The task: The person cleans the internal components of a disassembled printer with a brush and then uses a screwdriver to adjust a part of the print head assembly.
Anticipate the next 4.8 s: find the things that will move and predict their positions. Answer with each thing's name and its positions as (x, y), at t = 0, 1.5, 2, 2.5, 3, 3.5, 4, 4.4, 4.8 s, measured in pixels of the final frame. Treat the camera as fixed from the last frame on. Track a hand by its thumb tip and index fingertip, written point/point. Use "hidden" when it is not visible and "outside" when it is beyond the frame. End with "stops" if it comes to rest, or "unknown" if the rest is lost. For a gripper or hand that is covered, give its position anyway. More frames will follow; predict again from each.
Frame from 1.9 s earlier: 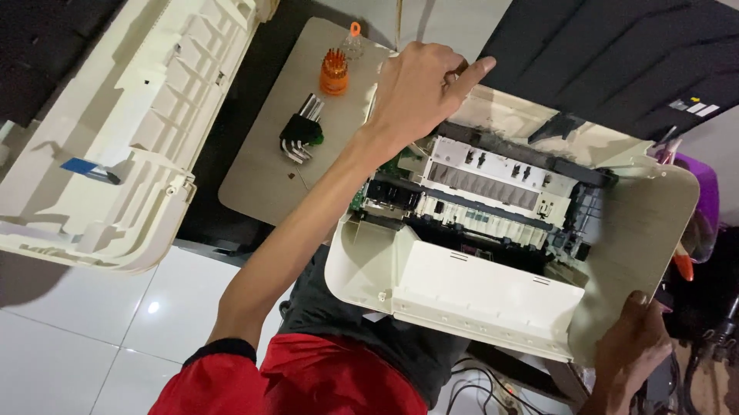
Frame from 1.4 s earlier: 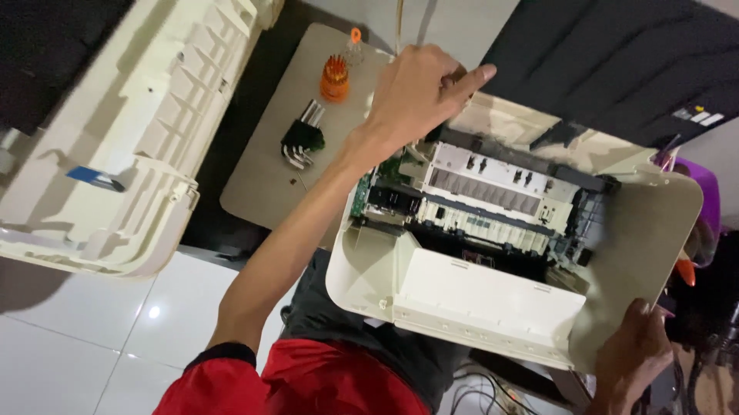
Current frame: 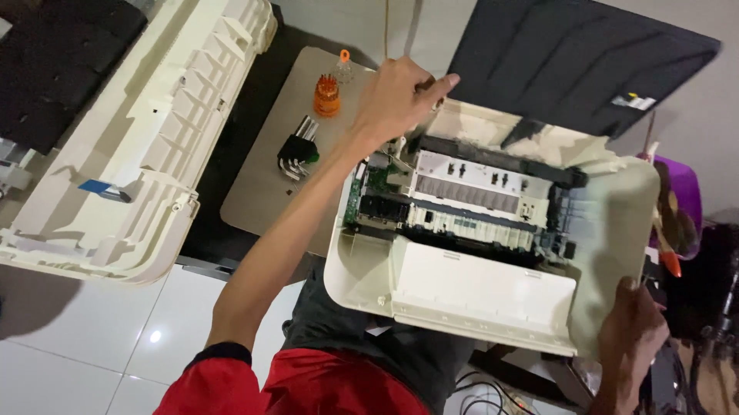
open cream printer with black paper tray: (479, 219) (421, 210) (412, 202) (436, 210) (438, 213) (450, 211) stops
small dark-handled brush: hidden (666, 192) (666, 192) (666, 192) (666, 192) (675, 201) (680, 200) (612, 192) (513, 180)
left hand: (457, 80)/(423, 115) (420, 73)/(386, 97) (412, 68)/(396, 89) (431, 80)/(392, 108) (432, 82)/(389, 112) (440, 80)/(395, 110) (441, 81)/(400, 108) stops
right hand: (633, 281)/(617, 304) (723, 347)/(666, 336) (615, 311)/(632, 299) (644, 290)/(641, 280) outside/(675, 249) (675, 225)/(693, 231) (694, 223)/(704, 226) (668, 174)/(678, 176) (502, 173)/(508, 167)

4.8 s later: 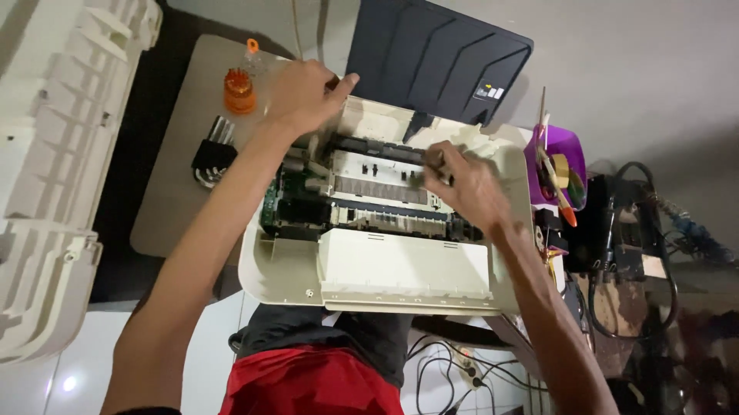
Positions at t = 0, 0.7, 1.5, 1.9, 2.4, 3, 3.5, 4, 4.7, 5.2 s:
small dark-handled brush: (435, 165) (412, 155) (430, 144) (381, 133) (431, 127) (448, 140) (488, 148) (498, 151) (464, 137) (477, 131)
left hand: (359, 76)/(321, 108) (361, 77)/(323, 109) (352, 77)/(324, 108) (353, 78)/(326, 109) (343, 78)/(328, 111) (356, 75)/(323, 106) (356, 76)/(324, 109) (357, 75)/(323, 106) (339, 78)/(324, 106) (341, 81)/(324, 106)
right hand: (426, 165)/(431, 158) (402, 162)/(406, 149) (408, 148)/(412, 137) (357, 140)/(362, 128) (411, 130)/(418, 123) (437, 149)/(442, 137) (488, 141)/(487, 150) (508, 141)/(501, 153) (461, 136)/(461, 132) (479, 133)/(479, 131)

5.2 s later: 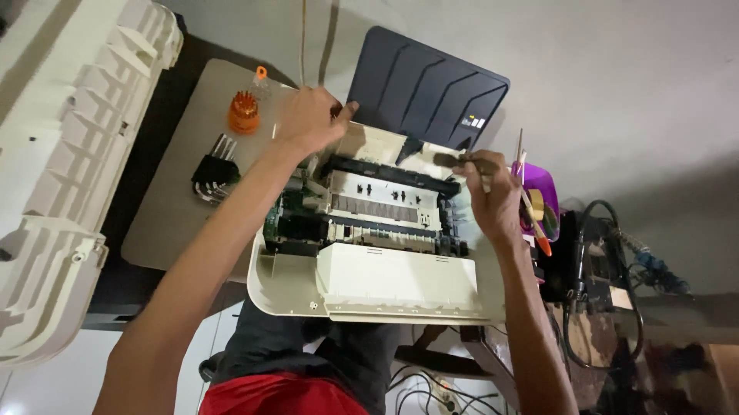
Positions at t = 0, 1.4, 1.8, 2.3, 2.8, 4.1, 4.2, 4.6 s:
small dark-handled brush: (464, 163) (460, 168) (473, 159) (448, 167) (435, 172) (376, 139) (367, 138) (369, 140)
right hand: (469, 162)/(468, 161) (456, 172)/(459, 170) (473, 163)/(470, 162) (452, 168)/(443, 166) (439, 181)/(436, 175) (375, 146)/(369, 133) (369, 135)/(361, 126) (366, 139)/(362, 128)

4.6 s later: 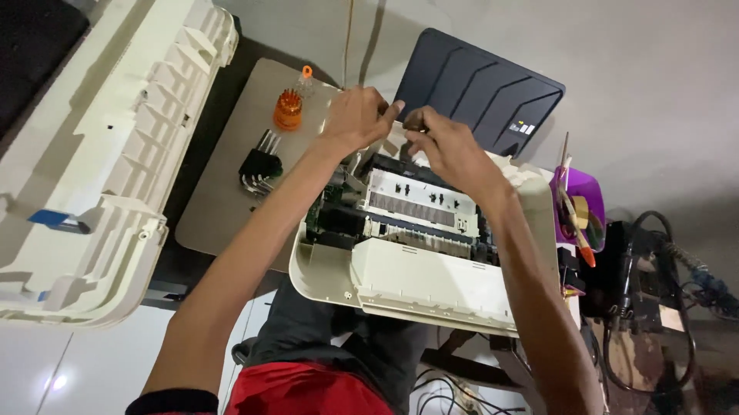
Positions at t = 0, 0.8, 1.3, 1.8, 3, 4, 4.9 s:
small dark-handled brush: (412, 137) (422, 148) (417, 138) (431, 148) (441, 143) (424, 148) (457, 166)
right hand: (409, 136)/(406, 124) (431, 151)/(422, 138) (429, 144)/(424, 131) (440, 155)/(437, 145) (440, 151)/(437, 142) (428, 154)/(424, 141) (460, 177)/(458, 161)

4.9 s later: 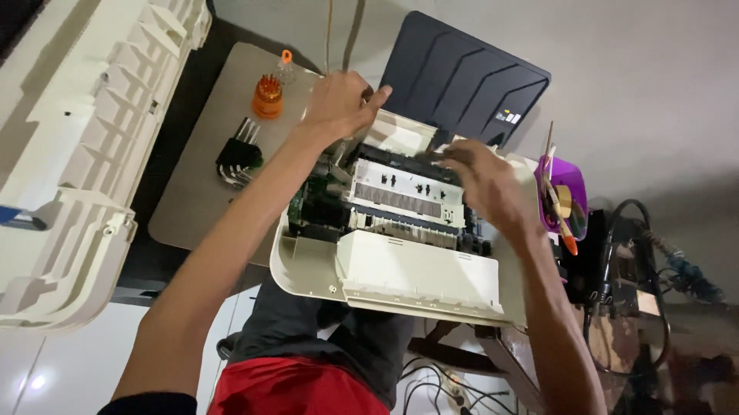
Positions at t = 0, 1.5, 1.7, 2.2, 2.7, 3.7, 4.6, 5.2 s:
small dark-handled brush: (446, 156) (484, 157) (506, 147) (487, 156) (471, 157) (479, 161) (484, 164) (470, 156)
right hand: (448, 167)/(447, 150) (491, 155)/(491, 160) (512, 153)/(513, 147) (491, 160)/(497, 150) (475, 162)/(467, 166) (484, 163)/(484, 158) (481, 166)/(481, 169) (479, 159)/(477, 159)

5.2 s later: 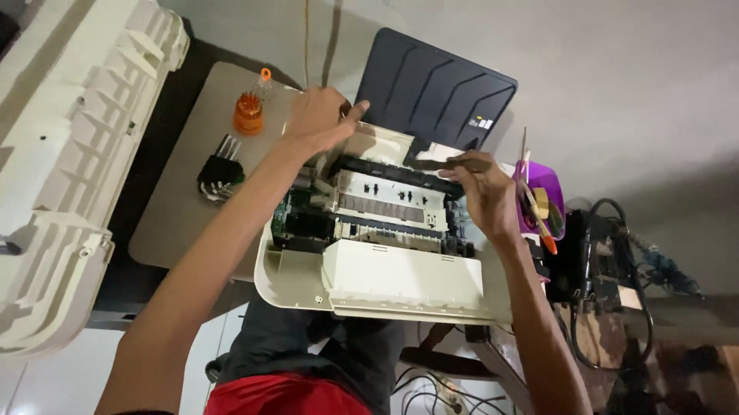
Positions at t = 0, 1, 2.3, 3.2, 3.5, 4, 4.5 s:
small dark-handled brush: (446, 165) (412, 145) (399, 132) (388, 143) (386, 148) (398, 175) (429, 185)
right hand: (454, 168)/(452, 168) (410, 151)/(408, 137) (409, 137)/(403, 128) (389, 146)/(392, 141) (389, 154)/(390, 143) (401, 181)/(407, 179) (443, 196)/(432, 184)

